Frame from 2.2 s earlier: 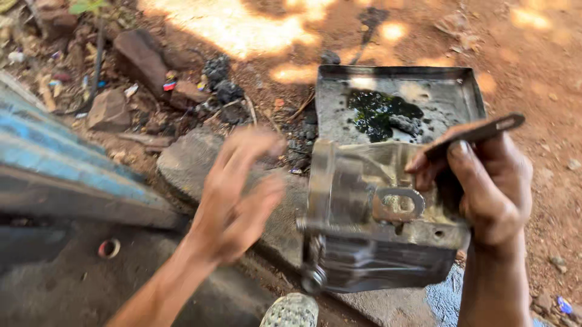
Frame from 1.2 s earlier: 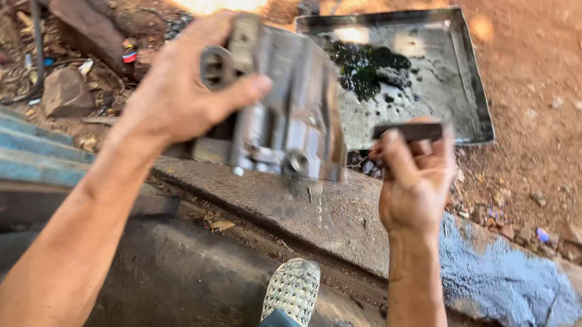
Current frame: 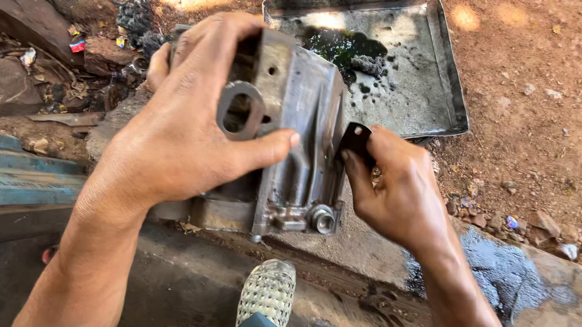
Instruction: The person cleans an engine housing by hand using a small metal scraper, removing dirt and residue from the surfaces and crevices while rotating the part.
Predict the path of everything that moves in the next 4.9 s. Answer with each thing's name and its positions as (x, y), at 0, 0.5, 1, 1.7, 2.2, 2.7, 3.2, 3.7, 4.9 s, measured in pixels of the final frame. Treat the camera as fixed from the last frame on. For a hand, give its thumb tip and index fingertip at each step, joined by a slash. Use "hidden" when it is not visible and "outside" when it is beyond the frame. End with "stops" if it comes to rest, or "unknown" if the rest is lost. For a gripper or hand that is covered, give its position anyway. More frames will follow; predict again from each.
metal engine housing: (264, 132) (268, 135) (277, 137) (270, 140) (258, 133) (267, 132) (263, 134) (269, 135) (269, 135)
small flat metal scraper: (353, 144) (361, 108) (366, 93) (358, 171) (385, 159) (370, 87) (339, 154) (353, 95) (362, 94)
left hand: (283, 146)/(259, 24) (300, 153)/(269, 31) (306, 162)/(277, 35) (296, 157)/(281, 35) (279, 142)/(265, 18) (266, 147)/(262, 25) (265, 142)/(255, 30) (277, 155)/(271, 29) (278, 153)/(266, 31)
right hand: (346, 144)/(351, 141) (352, 128)/(352, 123) (359, 112)/(361, 113) (352, 175)/(350, 174) (368, 174)/(378, 150) (357, 101)/(367, 94) (340, 144)/(338, 136) (347, 115)/(346, 105) (349, 113)/(347, 104)

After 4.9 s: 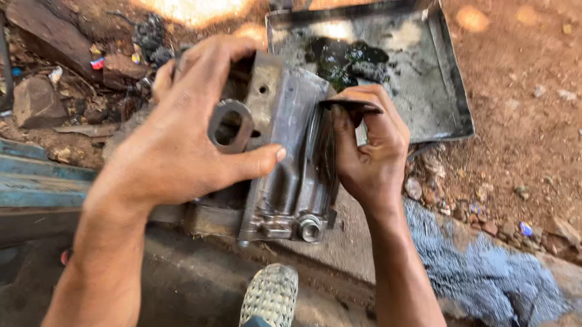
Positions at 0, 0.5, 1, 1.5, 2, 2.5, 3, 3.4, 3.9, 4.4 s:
metal engine housing: (259, 145) (259, 147) (257, 150) (255, 152) (253, 152) (252, 157) (260, 163) (257, 160) (251, 165) (259, 166)
small flat metal scraper: (350, 105) (345, 88) (345, 93) (301, 141) (302, 115) (323, 82) (371, 113) (327, 159) (324, 196) (329, 202)
left hand: (269, 163)/(255, 51) (275, 163)/(264, 48) (279, 172)/(266, 54) (280, 189)/(266, 55) (282, 191)/(266, 54) (291, 201)/(271, 66) (288, 146)/(275, 61) (295, 141)/(281, 58) (300, 146)/(282, 62) (301, 147)/(283, 65)
right hand: (339, 124)/(336, 116) (333, 110)/(362, 63) (331, 102)/(341, 77) (305, 129)/(304, 127) (307, 132)/(306, 126) (315, 105)/(320, 101) (355, 124)/(354, 115) (325, 173)/(325, 129) (321, 208)/(328, 166) (327, 203)/(321, 191)

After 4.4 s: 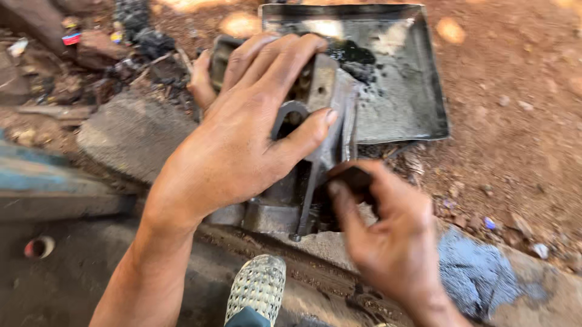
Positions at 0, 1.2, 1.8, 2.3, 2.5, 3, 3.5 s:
metal engine housing: (286, 141) (268, 115) (269, 130) (300, 137) (297, 130) (296, 113) (295, 115)
small flat metal scraper: (346, 179) (372, 186) (373, 189) (386, 189) (394, 191) (390, 170) (387, 165)
left hand: (329, 123)/(316, 43) (288, 88)/outside (293, 103)/(245, 16) (350, 117)/(325, 57) (348, 95)/(331, 39) (327, 72)/(320, 30) (327, 63)/(321, 9)
right hand: (343, 180)/(338, 169) (370, 185)/(367, 184) (362, 192)/(355, 196) (371, 196)/(366, 197) (373, 194)/(370, 196) (384, 173)/(385, 167) (376, 171)/(370, 172)

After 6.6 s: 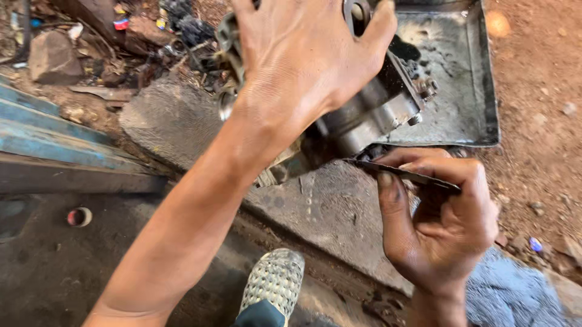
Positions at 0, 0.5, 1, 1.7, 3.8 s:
small flat metal scraper: (402, 174) (428, 185) (437, 182) (462, 145) (438, 139)
right hand: (389, 168)/(410, 162) (409, 178)/(423, 169) (409, 173)/(412, 167) (443, 157)/(479, 137) (428, 144)/(441, 135)

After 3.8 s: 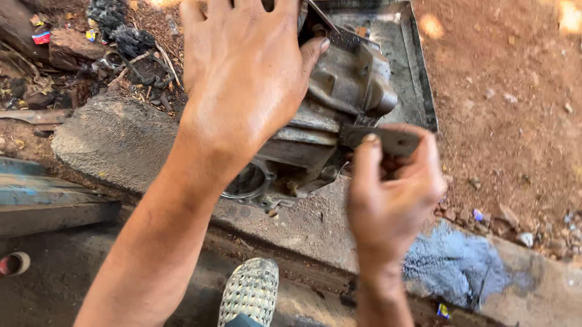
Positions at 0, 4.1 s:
small flat metal scraper: (380, 140) (310, 149)
right hand: (372, 145)/(383, 136) (314, 166)/(305, 186)

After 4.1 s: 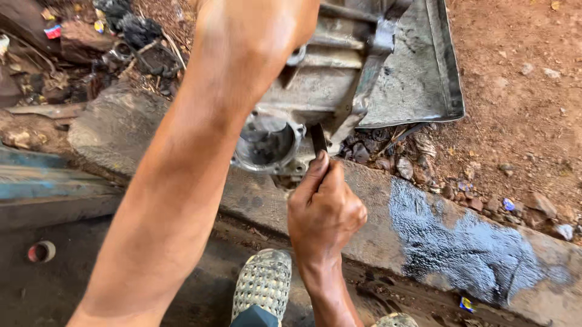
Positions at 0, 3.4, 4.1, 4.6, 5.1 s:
metal engine housing: hidden hidden hidden (296, 84) (273, 72)
small flat metal scraper: (318, 143) (344, 142) (348, 135) hidden hidden
right hand: (323, 160)/(315, 179) (350, 149)/(355, 149) (349, 132)/(356, 149) (323, 145)/(330, 149) (265, 153)/(266, 140)

